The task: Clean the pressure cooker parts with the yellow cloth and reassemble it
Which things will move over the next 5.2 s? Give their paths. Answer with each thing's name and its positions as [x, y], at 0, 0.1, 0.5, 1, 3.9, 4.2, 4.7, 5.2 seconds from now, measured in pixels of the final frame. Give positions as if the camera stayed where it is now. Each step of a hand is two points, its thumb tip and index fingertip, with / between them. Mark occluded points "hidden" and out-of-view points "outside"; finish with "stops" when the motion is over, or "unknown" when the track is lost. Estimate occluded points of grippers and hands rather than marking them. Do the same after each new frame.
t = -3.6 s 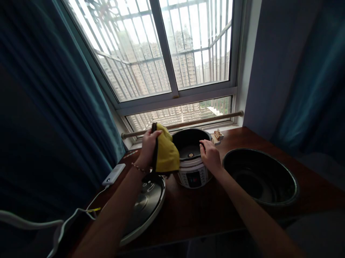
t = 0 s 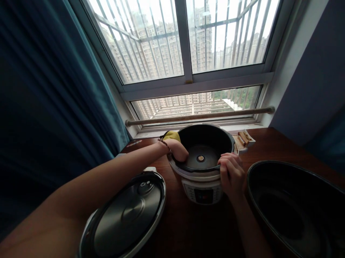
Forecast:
yellow cloth with dark edging: hidden hidden [171, 150] [171, 160] [187, 162] [195, 163] [210, 151] [212, 158]
right hand: [223, 165]/[218, 168] [223, 165]/[218, 168] [223, 165]/[219, 168] [216, 156]/[209, 154] [197, 172]/[197, 172] [204, 170]/[205, 169] [191, 148]/[191, 145] [203, 155]/[198, 154]

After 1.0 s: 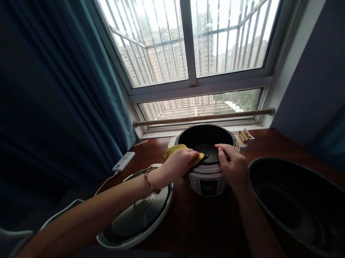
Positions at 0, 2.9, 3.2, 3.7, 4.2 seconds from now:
yellow cloth with dark edging: [181, 153] [193, 157] [200, 158] [214, 149] [215, 155]
left hand: [197, 159]/[201, 161] [186, 135]/[187, 130] stops
right hand: [219, 149]/[213, 148] [202, 166]/[202, 166] [208, 165]/[209, 164] [195, 146]/[195, 144] [207, 152]/[202, 151]

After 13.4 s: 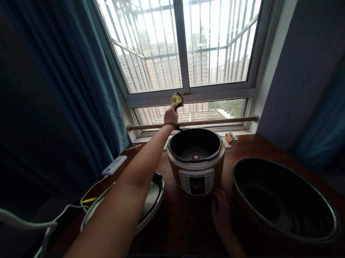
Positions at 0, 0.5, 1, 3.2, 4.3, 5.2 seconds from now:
yellow cloth with dark edging: [177, 102] [184, 133] hidden [197, 139] [208, 150] [182, 156]
left hand: [177, 113]/[179, 108] [175, 138]/[181, 136] unknown
right hand: [215, 198]/[210, 194] [215, 198]/[210, 195] [214, 200]/[210, 198] [190, 133]/[191, 129] [206, 143]/[208, 138] [186, 161]/[191, 158]

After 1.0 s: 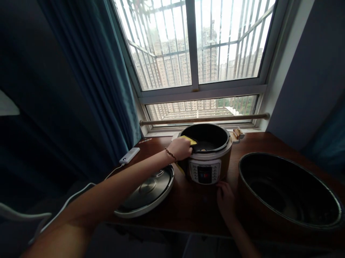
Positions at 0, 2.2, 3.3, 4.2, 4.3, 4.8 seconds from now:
yellow cloth with dark edging: hidden [205, 134] [215, 144] [191, 146] [185, 153] [219, 151]
right hand: [219, 189]/[215, 186] [198, 127]/[199, 124] [213, 136]/[215, 133] [194, 150]/[199, 149] [193, 159]/[195, 157] [227, 152]/[225, 150]

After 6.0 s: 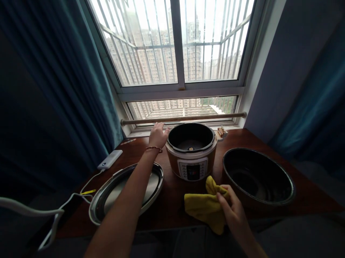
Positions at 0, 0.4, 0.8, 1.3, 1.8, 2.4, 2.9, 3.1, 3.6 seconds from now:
yellow cloth with dark edging: [207, 206] [200, 204] [200, 198] [199, 206] [200, 205] stops
left hand: [168, 128]/[166, 125] [192, 214]/[195, 209] [179, 218]/[188, 212] [181, 211]/[177, 210] [180, 211]/[174, 201] [176, 209]/[178, 195] [189, 210]/[187, 195] [189, 207]/[187, 194] [221, 178]/[223, 182]
right hand: [217, 192]/[216, 190] [214, 203]/[214, 200] [222, 203]/[221, 193] [223, 203]/[223, 200] [223, 204]/[223, 199] [221, 200]/[217, 188] [209, 203]/[208, 191] [217, 209]/[214, 194] [301, 180]/[305, 179]

